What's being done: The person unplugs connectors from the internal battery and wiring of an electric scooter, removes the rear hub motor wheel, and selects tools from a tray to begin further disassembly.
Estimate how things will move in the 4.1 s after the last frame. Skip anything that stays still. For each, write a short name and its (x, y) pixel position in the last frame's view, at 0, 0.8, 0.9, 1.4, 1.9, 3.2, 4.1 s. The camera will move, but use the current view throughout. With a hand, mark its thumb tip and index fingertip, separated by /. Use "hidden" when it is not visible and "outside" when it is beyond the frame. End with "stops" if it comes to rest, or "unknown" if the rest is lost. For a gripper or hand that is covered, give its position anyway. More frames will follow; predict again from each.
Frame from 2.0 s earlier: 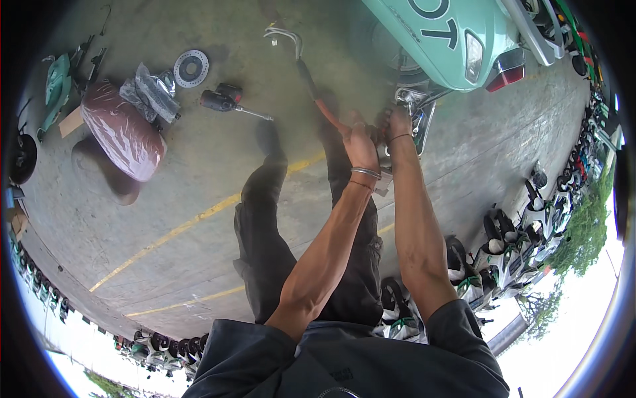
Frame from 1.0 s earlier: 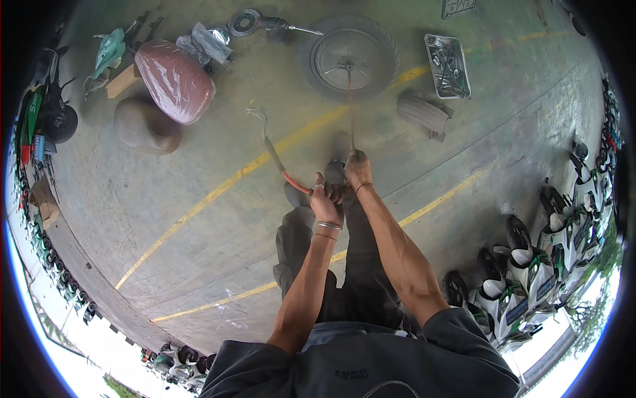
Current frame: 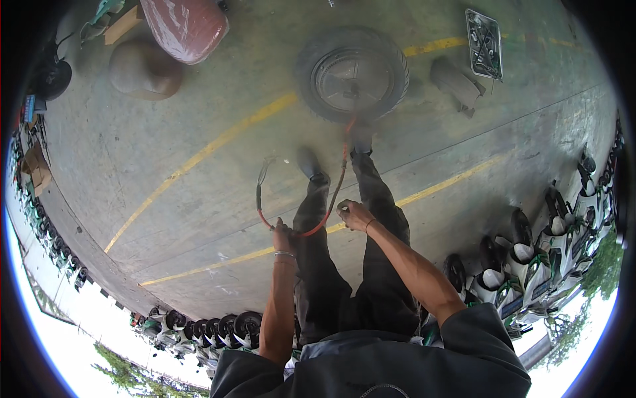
black hub motor wheel: (352, 77) (339, 75) (371, 82) (356, 121) (342, 121) (236, 146) (234, 142)
orange motor cable: (298, 235) (204, 174) stops
left hand: (277, 218)/(282, 225) (287, 35)/(284, 30) (301, 40)/(297, 38) (297, 158)/(305, 153) (295, 150)/(304, 151) (217, 154)/(226, 154) (230, 151)/(224, 160)
right hand: (342, 205)/(344, 204) (375, 20)/(375, 23) (385, 32)/(388, 34) (345, 179)/(351, 146) (346, 175)/(344, 140) (320, 144)/(323, 134) (270, 104)/(262, 100)

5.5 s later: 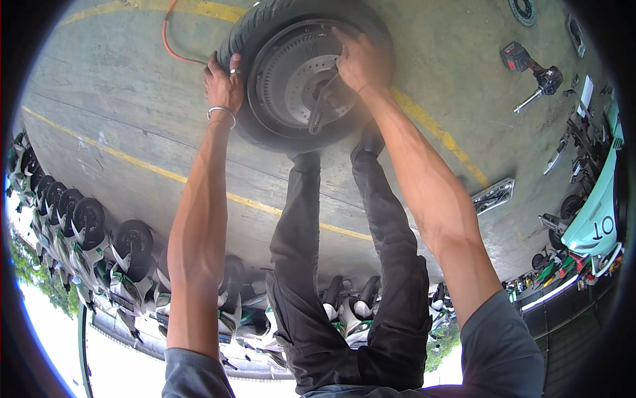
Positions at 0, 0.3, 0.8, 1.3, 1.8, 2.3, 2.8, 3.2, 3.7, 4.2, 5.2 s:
black hub motor wheel: (306, 72) (305, 73) (301, 79) (304, 77) (306, 75) (313, 82) stops
left hand: (236, 56)/(210, 54) (238, 58)/(212, 56) (228, 79)/(207, 72) (229, 79)/(206, 73) (235, 83)/(211, 84) (329, 264)/(316, 246) (255, 293)/(251, 271) (247, 283)/(251, 280) (234, 286)/(234, 272) (278, 283)/(272, 264) (361, 276)/(355, 255)
right hand: (347, 51)/(340, 28) (347, 37)/(340, 19) (331, 51)/(329, 34) (313, 52)/(311, 34) (386, 99)/(393, 79) (457, 258)/(461, 243) (434, 307)/(434, 300) (399, 305)/(395, 304) (438, 275)/(437, 268) (382, 307)/(384, 303) (370, 309)/(364, 305)

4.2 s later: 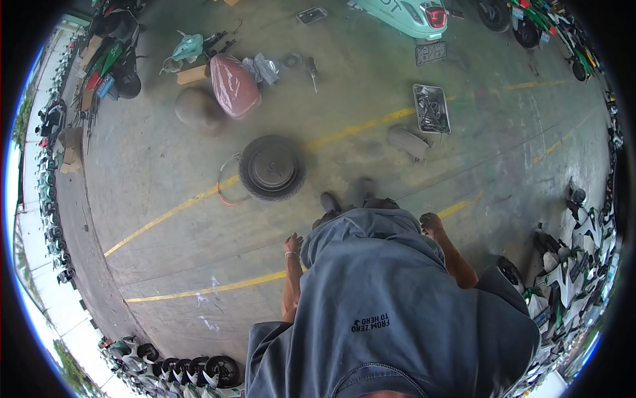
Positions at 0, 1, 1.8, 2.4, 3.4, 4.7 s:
gray plastic fender: (408, 142) (408, 142) (408, 142) (408, 142) (408, 142) (394, 144)
left hand: (292, 230)/(293, 232) (289, 180)/(289, 181) (339, 150)/(338, 155) (431, 127)/(423, 126) (392, 161)/(387, 166) (412, 144)/(394, 151)
right hand: (420, 225)/(420, 222) (414, 235)/(412, 240) (432, 249)/(427, 251) (454, 237)/(449, 240) (485, 193)/(481, 194) (441, 118)/(443, 117)

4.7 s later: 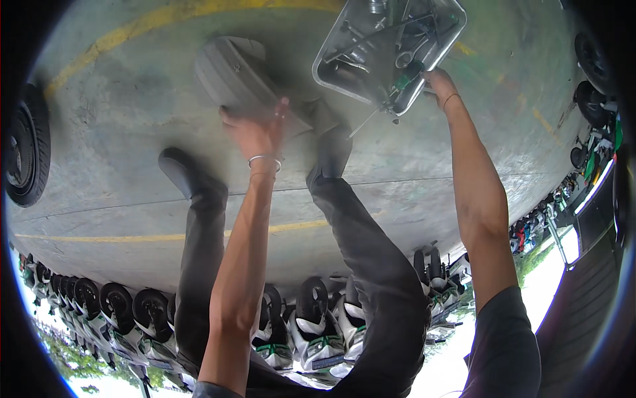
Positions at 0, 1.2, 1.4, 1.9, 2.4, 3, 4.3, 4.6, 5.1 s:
gray plastic fender: (243, 85) (73, 112) stops
metal tool tray: (390, 50) (103, 28) stops
left hand: (290, 108)/(227, 110) (168, 254)/(149, 252) (169, 282)/(161, 280) (59, 310)/(60, 293) (165, 333)/(167, 318) (47, 285)/(62, 239) (259, 366)/(255, 335) (199, 367)/(204, 330) (96, 331)/(118, 291)
right hand: (429, 78)/(434, 75) (185, 234)/(174, 187) (188, 315)/(176, 280) (478, 349)/(491, 312) (436, 281)/(429, 287) (541, 288)/(540, 269) (615, 183)/(608, 164) unknown

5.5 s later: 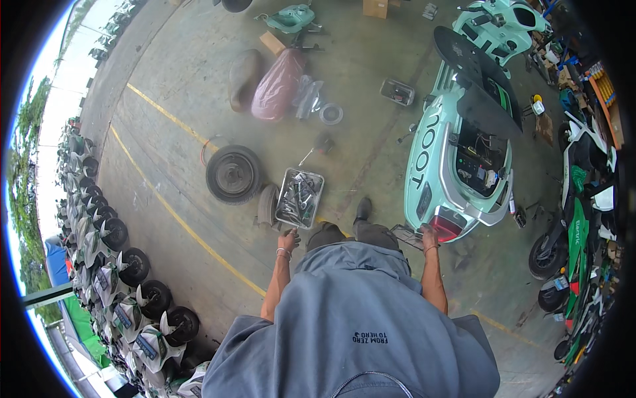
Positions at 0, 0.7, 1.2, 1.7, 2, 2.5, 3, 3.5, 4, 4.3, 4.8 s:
ratchet wrench with black and green grip: hidden hidden hidden hidden hidden hidden hidden (310, 204) (318, 181) (316, 192) (318, 195)
left hand: (295, 229)/(295, 230) (289, 242)/(288, 245) (305, 222)/(302, 222) (304, 217)/(304, 212) (311, 217)/(310, 214) (308, 222)/(307, 220) (309, 220)/(308, 218) (309, 222)/(309, 221) (286, 216)/(281, 212) stops
right hand: (421, 226)/(420, 224) (383, 244)/(385, 242) (322, 186)/(320, 181) (319, 192)/(314, 189) (318, 195)/(315, 189) (319, 195)/(316, 189) (318, 201)/(316, 198) (319, 204)/(318, 206) (320, 191)/(320, 188) (324, 200)/(322, 198) (326, 201)/(323, 203)

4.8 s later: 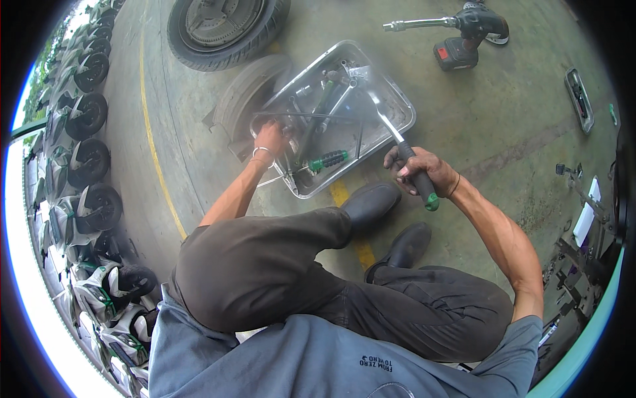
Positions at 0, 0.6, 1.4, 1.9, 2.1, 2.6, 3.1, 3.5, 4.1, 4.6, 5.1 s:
ratchet wrench with black and green grip: (397, 137) (406, 145) (432, 160) (420, 157) (422, 153) (406, 130) (411, 131) (410, 132) (391, 155) (414, 135) (425, 164)
chrome socket: hidden hidden hidden hidden (332, 87) (374, 86) (382, 83) (375, 87) (361, 90) (369, 108) (387, 124)
left hand: (295, 135)/(287, 125) (315, 97)/(317, 86) (323, 94)/(325, 86) (316, 95)/(312, 86) (327, 82)/(331, 84) (377, 74)/(389, 76) (388, 79)/(396, 72) (375, 71)/(394, 77) (369, 94)/(367, 90) (367, 100)/(365, 92) (393, 137)/(394, 116)
right hand: (409, 171)/(394, 166) (417, 188)/(402, 175) (433, 193)/(421, 179) (411, 178)/(413, 176) (414, 170)/(417, 173) (412, 154)/(422, 143) (419, 157)/(430, 147) (419, 154)/(418, 162) (404, 155)/(390, 181) (429, 158)/(423, 143) (416, 147)/(409, 150)

